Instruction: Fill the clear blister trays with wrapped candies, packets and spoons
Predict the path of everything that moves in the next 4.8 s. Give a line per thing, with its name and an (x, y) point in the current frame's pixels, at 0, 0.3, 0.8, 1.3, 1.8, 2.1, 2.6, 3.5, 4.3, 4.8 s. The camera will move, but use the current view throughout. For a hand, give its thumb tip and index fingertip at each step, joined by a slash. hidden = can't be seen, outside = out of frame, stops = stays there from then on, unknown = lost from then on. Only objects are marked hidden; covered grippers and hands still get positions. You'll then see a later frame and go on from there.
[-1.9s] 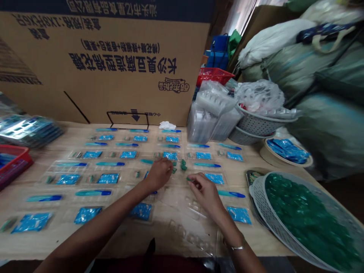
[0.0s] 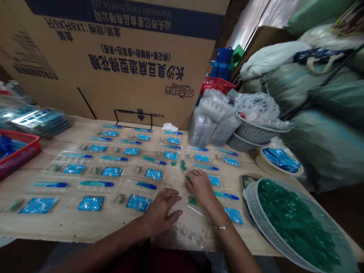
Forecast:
green wrapped candy: (188, 178) (181, 195) (181, 215) (186, 197) (192, 200) (188, 200) (190, 203) (186, 197) stops
green wrapped candy: (183, 167) (183, 167) (183, 167) (183, 167) (183, 167) (183, 167) (183, 167) (183, 167) (179, 195) (179, 194)
left hand: (180, 209)/(183, 199) (181, 195)/(179, 194) (182, 216)/(180, 220) (177, 219)/(175, 215) (185, 201)/(188, 200) (192, 200)/(189, 198) (184, 208)/(186, 204) (177, 215)/(178, 212) (170, 201)/(172, 204) (175, 204)/(176, 202)
right hand: (189, 181)/(185, 180) (183, 199)/(182, 198) (186, 221)/(183, 221) (189, 198)/(188, 202) (195, 198)/(195, 201) (192, 197)/(191, 202) (194, 205)/(195, 208) (185, 170)/(182, 168) (181, 195)/(180, 196) (187, 168)/(184, 168)

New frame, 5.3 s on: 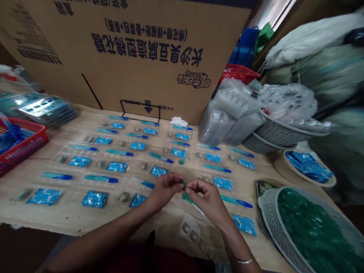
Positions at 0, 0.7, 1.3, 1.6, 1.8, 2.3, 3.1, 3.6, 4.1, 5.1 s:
green wrapped candy: (184, 184) (178, 197) (175, 208) (186, 201) (181, 195) hidden hidden hidden hidden (181, 193)
green wrapped candy: (181, 162) (181, 162) (181, 162) (181, 162) (181, 162) (181, 163) (173, 197) (172, 208) (175, 191) (176, 190)
left hand: (185, 186)/(184, 180) (176, 200)/(184, 194) (178, 208)/(173, 205) (172, 218)/(176, 207) (170, 212)/(171, 209) (180, 223)/(184, 201) (173, 199)/(170, 199) (174, 217)/(169, 214) (170, 205)/(173, 199) (177, 228)/(179, 224)
right hand: (188, 188)/(187, 190) (181, 200)/(182, 202) (176, 213)/(180, 213) (184, 207)/(187, 206) (182, 195)/(180, 197) (186, 166)/(181, 165) (173, 202)/(181, 201) (170, 217)/(178, 216) (177, 195)/(169, 191) (231, 249)/(225, 247)

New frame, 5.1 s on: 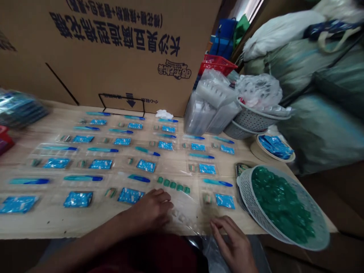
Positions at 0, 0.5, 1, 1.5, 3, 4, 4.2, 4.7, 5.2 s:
handful of green wrapped candies: hidden hidden (267, 198) (226, 183) (152, 198) (160, 218) (161, 215) (167, 216) (172, 222)
green wrapped candy: hidden hidden hidden hidden (165, 185) (190, 213) (190, 220) hidden hidden
green wrapped candy: hidden hidden hidden hidden hidden hidden hidden (192, 222) (182, 235)
left hand: (166, 215)/(168, 211) (154, 222)/(152, 224) (170, 217)/(176, 192) (172, 187)/(178, 181) (164, 182)/(161, 186) (177, 217)/(171, 217) (175, 221)/(171, 221) (182, 226)/(180, 220) (183, 233)/(183, 231)
right hand: (213, 224)/(208, 223) (260, 204)/(263, 196) (256, 196)/(256, 191) (216, 183)/(217, 180) (161, 191)/(165, 189) (192, 217)/(190, 214) (195, 226)/(191, 223) (195, 227)/(194, 223) (188, 239)/(189, 239)

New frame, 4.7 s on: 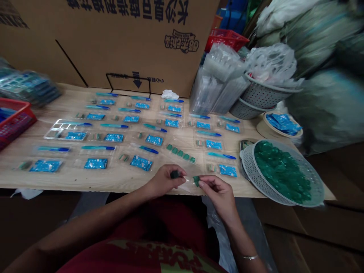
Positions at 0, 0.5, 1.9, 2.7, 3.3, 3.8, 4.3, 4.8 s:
handful of green wrapped candies: (175, 174) (179, 179) (170, 168) (169, 166) (164, 164) (169, 165) (171, 181) (167, 176)
green wrapped candy: (196, 180) (188, 188) (183, 167) (183, 167) (177, 166) (181, 166) (188, 171) (186, 180)
left hand: (188, 180)/(186, 178) (189, 186)/(188, 185) (184, 167)/(182, 168) (185, 166)/(178, 169) (180, 166)/(172, 168) (182, 167)/(177, 170) (187, 172)/(185, 174) (175, 161)/(181, 167)
right hand: (199, 183)/(199, 181) (193, 191)/(193, 191) (183, 171)/(185, 171) (185, 171)/(184, 164) (182, 170)/(180, 176) (183, 166)/(187, 167) (190, 176)/(189, 174) (188, 182)/(186, 180)

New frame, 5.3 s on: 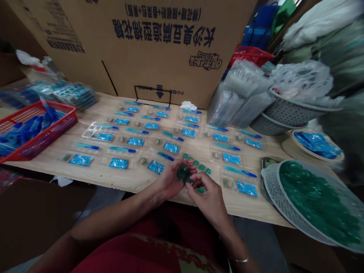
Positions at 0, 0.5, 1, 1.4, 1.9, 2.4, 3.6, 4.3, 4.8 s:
handful of green wrapped candies: (183, 174) (181, 174) (178, 180) (176, 183) hidden hidden (172, 177) hidden hidden
green wrapped candy: hidden (196, 179) (192, 186) (192, 184) hidden hidden hidden hidden hidden
left hand: (185, 160)/(191, 165) (193, 178)/(190, 173) (186, 185)/(186, 182) (183, 171)/(187, 179) (185, 176)/(185, 179) (181, 182)/(180, 180) (171, 156)/(183, 163) (184, 177)/(180, 175) (184, 172)/(176, 174)
right hand: (189, 184)/(189, 181) (198, 183)/(195, 180) (195, 187)/(190, 186) (194, 185)/(190, 184) (189, 179)/(189, 182) (189, 185)/(187, 183) (179, 183)/(174, 179) (182, 178)/(183, 176) (181, 175)/(183, 178)

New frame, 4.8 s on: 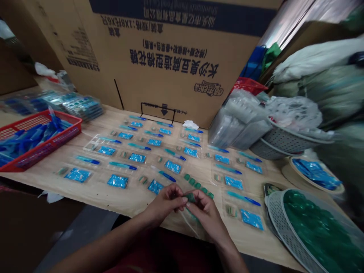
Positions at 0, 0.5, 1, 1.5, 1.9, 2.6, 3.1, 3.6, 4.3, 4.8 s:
handful of green wrapped candies: hidden (167, 208) (166, 209) hidden hidden hidden hidden hidden (164, 196) hidden
green wrapped candy: (189, 197) (186, 197) (193, 201) (182, 200) (183, 199) (183, 202) (186, 202) hidden hidden hidden
left hand: (190, 199)/(180, 199) (179, 201)/(179, 194) (176, 198)/(173, 204) (187, 203)/(180, 209) (182, 203)/(182, 204) (183, 206)/(183, 202) (180, 209)/(181, 210) (177, 211)/(176, 215) (175, 185)/(175, 191) (200, 180)/(210, 192)
right hand: (186, 202)/(188, 204) (189, 198)/(189, 195) (198, 202)/(196, 202) (184, 208)/(185, 204) (187, 203)/(184, 200) (186, 205)/(182, 203) (187, 205)/(183, 202) (178, 200)/(177, 202) (178, 199)/(175, 197) (197, 199)/(190, 193)

